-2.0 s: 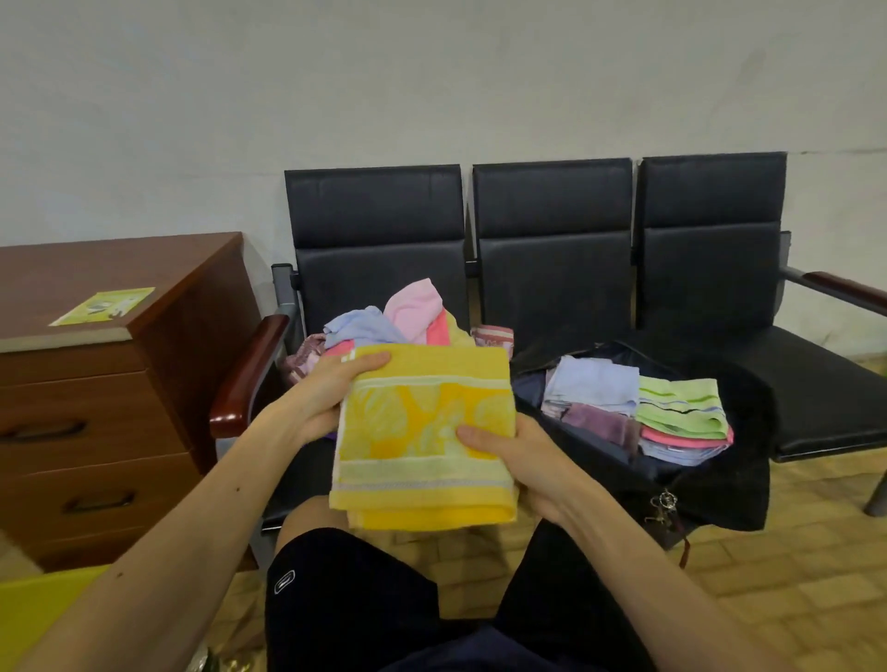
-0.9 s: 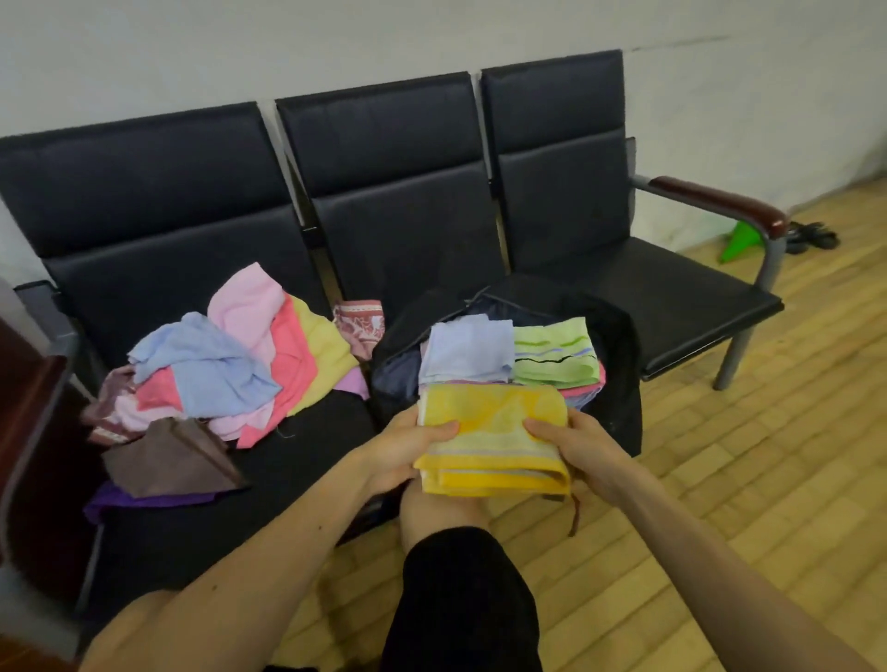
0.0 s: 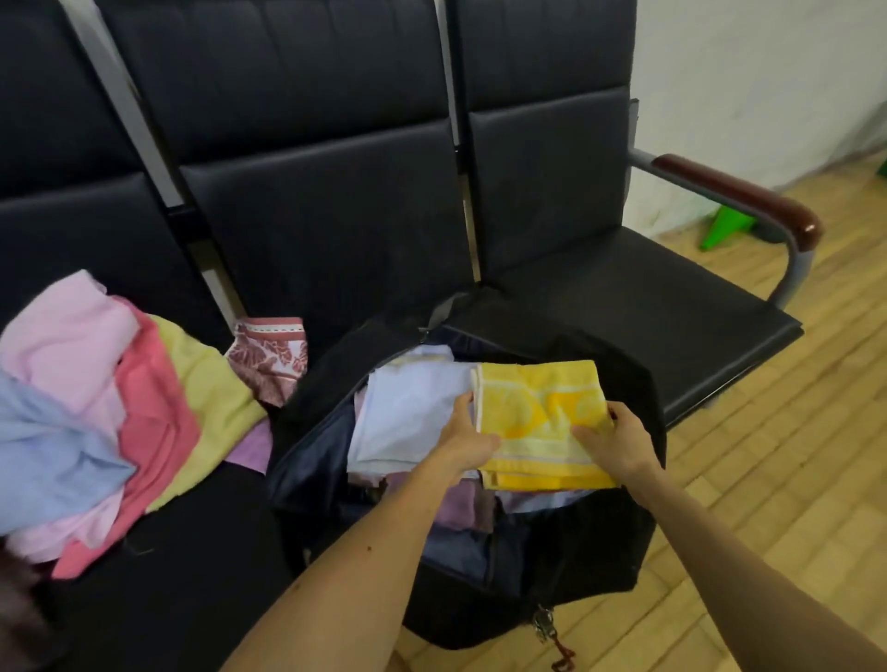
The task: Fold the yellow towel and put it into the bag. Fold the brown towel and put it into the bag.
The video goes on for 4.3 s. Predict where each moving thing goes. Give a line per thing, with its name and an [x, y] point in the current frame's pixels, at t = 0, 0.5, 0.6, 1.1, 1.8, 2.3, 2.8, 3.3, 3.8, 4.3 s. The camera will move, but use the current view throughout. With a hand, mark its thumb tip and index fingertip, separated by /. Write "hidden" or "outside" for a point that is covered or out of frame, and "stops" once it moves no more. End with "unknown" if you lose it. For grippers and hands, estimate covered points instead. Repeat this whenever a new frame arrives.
brown towel: [19, 610] [19, 610] [19, 610] outside outside outside outside outside outside outside
left hand: [493, 440]/[472, 397] [300, 460]/[302, 455] [179, 539]/[177, 544] outside [7, 671]/outside outside outside outside outside outside
right hand: [573, 425]/[600, 405] [406, 485]/[418, 444] [275, 563]/[283, 523] outside outside [14, 620]/outside outside [79, 646]/outside outside outside

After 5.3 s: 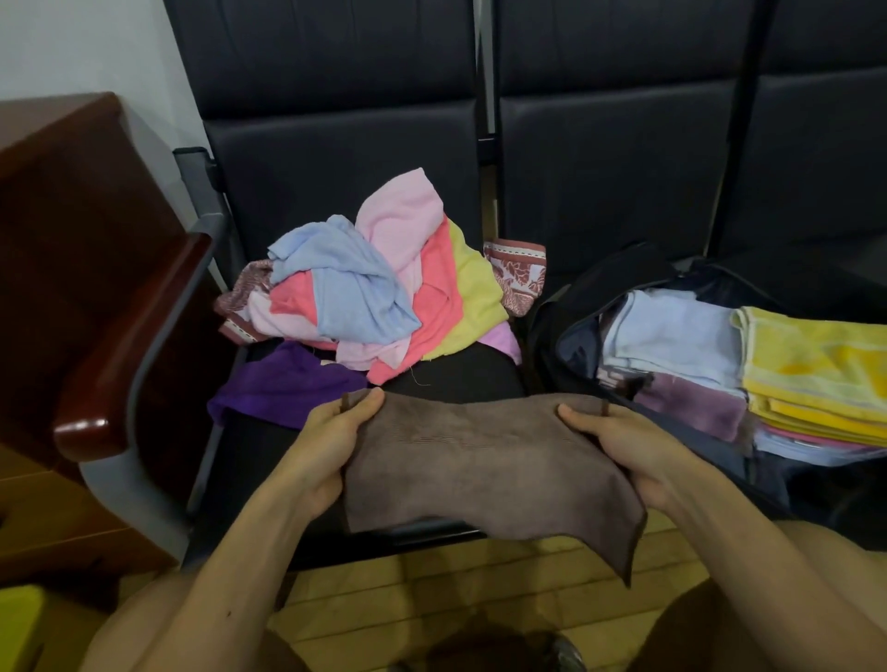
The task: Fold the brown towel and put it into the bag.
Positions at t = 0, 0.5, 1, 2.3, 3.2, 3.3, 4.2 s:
brown towel: [492, 468] [492, 362] [481, 411] [410, 510] [511, 430] [505, 444] [475, 379]
left hand: [386, 395]/[398, 406] [361, 413]/[368, 376] [351, 390]/[360, 371] [424, 410]/[437, 434] [387, 365]/[434, 407] [412, 373]/[462, 392] [433, 416]/[445, 395]
right hand: [555, 411]/[540, 413] [592, 407]/[586, 358] [599, 374]/[589, 365] [522, 498]/[506, 434] [503, 423]/[498, 394] [509, 414]/[501, 385] [538, 426]/[520, 401]

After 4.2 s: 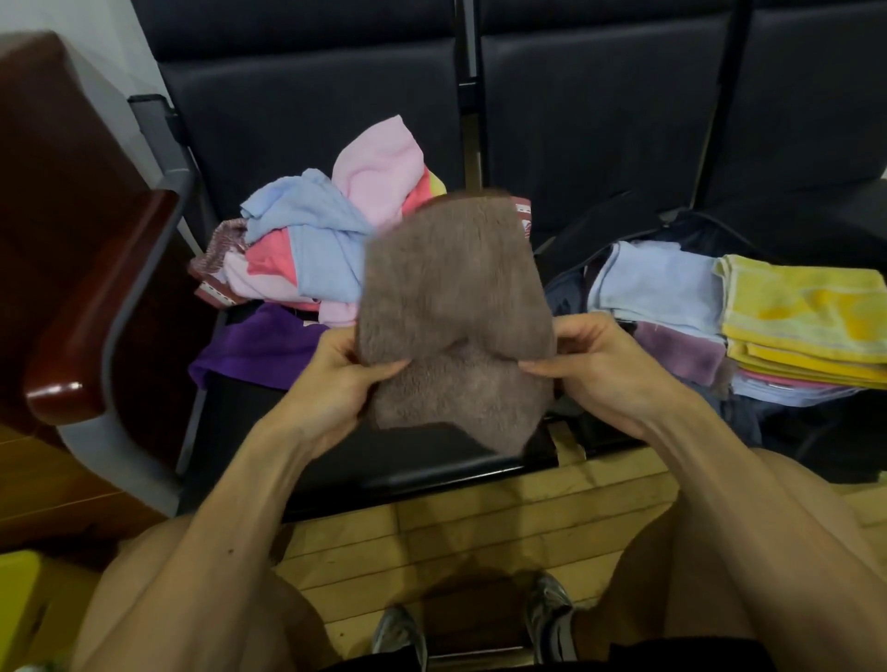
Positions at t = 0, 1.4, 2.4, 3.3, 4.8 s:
brown towel: [456, 326] [442, 405] [503, 403] [580, 385] [776, 385]
left hand: [415, 365]/[426, 343] [408, 355]/[414, 335] [447, 386]/[467, 377] [559, 378]/[549, 370] [752, 340]/[728, 321]
right hand: [520, 371]/[501, 346] [484, 351]/[458, 364] [549, 390]/[542, 380] [610, 395]/[597, 374] [862, 352]/outside

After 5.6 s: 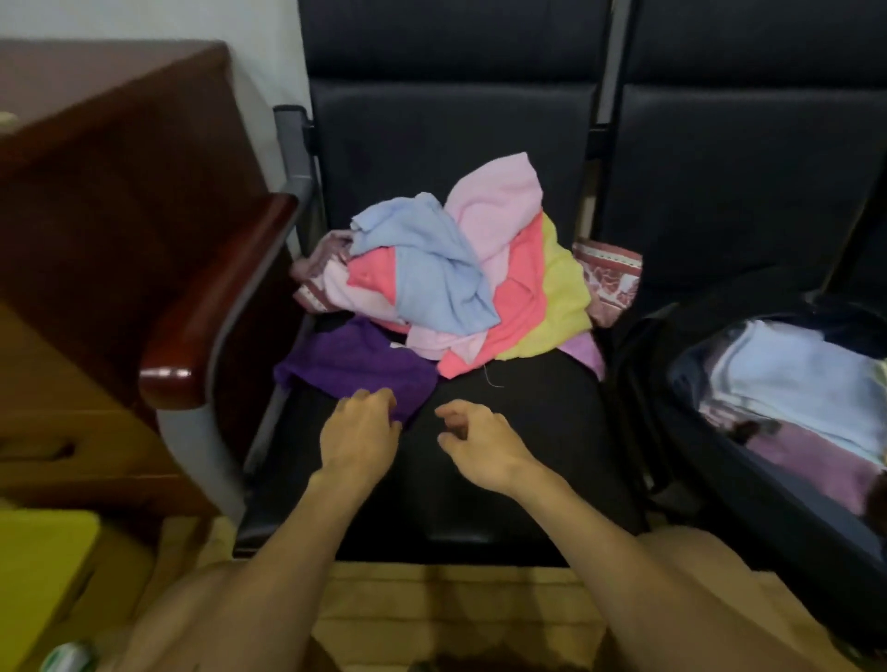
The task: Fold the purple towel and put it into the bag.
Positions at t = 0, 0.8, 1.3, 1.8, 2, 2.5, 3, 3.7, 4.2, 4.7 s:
purple towel: [356, 363] [348, 382] [475, 435] [649, 534] [594, 569] [502, 503] [524, 506] [549, 498] [547, 479] [552, 463]
left hand: [399, 416]/[391, 401] [440, 370]/[441, 383] [491, 345]/[476, 376] [714, 578]/[730, 454] [614, 489]/[631, 459] [567, 441]/[581, 440] [546, 433]/[539, 446] [571, 449]/[550, 397] [609, 431]/[598, 456] [493, 354]/[556, 395]
right hand: [444, 439]/[436, 411] [443, 399]/[430, 393] [542, 416]/[535, 422] [732, 455]/[704, 461] [692, 482]/[674, 422] [618, 536]/[607, 496] [632, 488]/[649, 518] [674, 429]/[693, 448] [776, 393]/[616, 420] [643, 445]/[615, 439]

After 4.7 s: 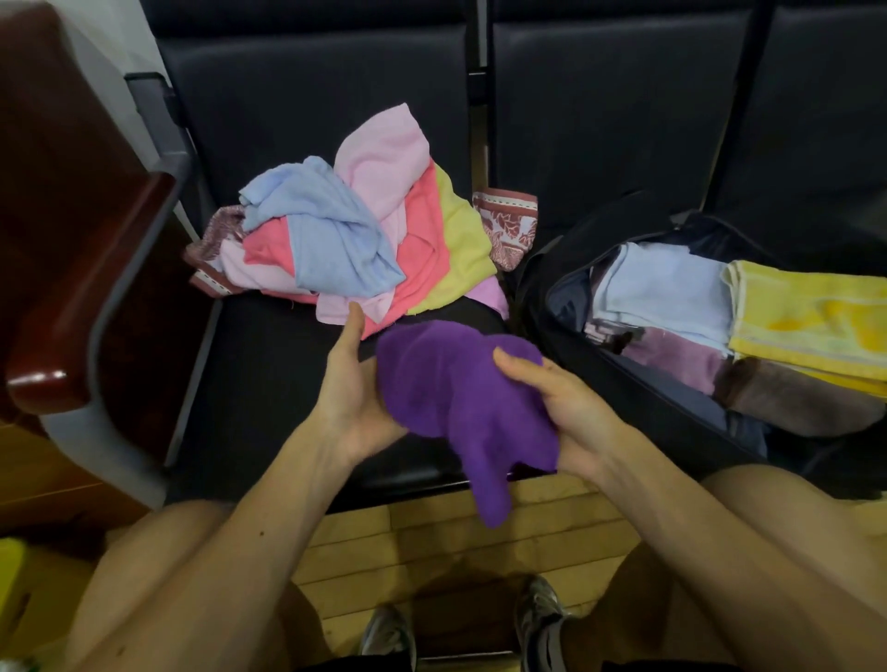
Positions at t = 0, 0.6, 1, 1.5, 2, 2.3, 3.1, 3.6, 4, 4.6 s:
purple towel: [468, 402] [479, 442] [471, 342] [476, 401] [464, 421] [480, 493] [508, 366] [504, 415] [478, 398] [477, 407]
left hand: [365, 303]/[436, 333] [445, 394]/[453, 401] [415, 368]/[412, 348] [393, 370]/[413, 370] [421, 382]/[428, 388] [468, 411]/[492, 411] [445, 340]/[481, 378] [464, 384]/[471, 380] [444, 370]/[457, 322] [460, 368]/[467, 353]
right hand: [490, 359]/[470, 359] [504, 396]/[502, 393] [534, 359]/[537, 370] [551, 364]/[527, 349] [565, 392]/[514, 358] [480, 485]/[463, 468] [535, 335]/[516, 319] [531, 393]/[519, 387] [562, 378]/[560, 368] [525, 388]/[513, 380]

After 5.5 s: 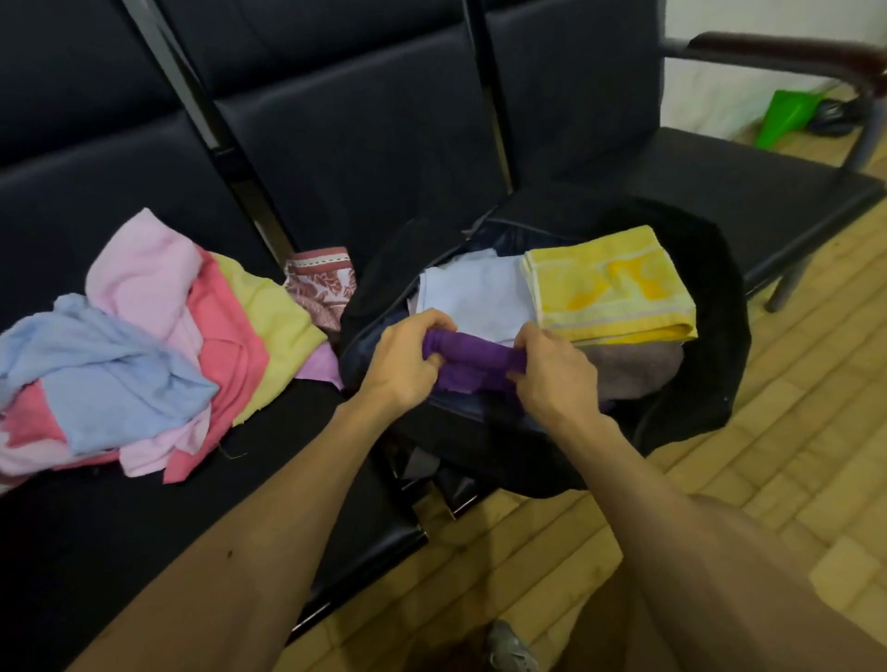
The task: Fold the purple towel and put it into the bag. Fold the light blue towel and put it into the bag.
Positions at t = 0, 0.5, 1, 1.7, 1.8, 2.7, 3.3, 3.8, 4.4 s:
purple towel: [475, 362] [472, 383] [477, 370] [477, 370] [477, 370] [477, 370] [477, 370] [477, 370] hidden
light blue towel: [104, 377] [104, 377] [104, 377] [104, 377] [87, 357] [32, 340] hidden hidden hidden
left hand: [434, 359]/[455, 338] [431, 385]/[452, 375] [378, 381]/[389, 353] [99, 398]/[96, 400] [100, 397]/[82, 393] outside unknown
right hand: [514, 364]/[522, 348] [521, 382]/[511, 363] [486, 359]/[497, 324] [133, 406]/[127, 368] [113, 405]/[103, 366] outside unknown

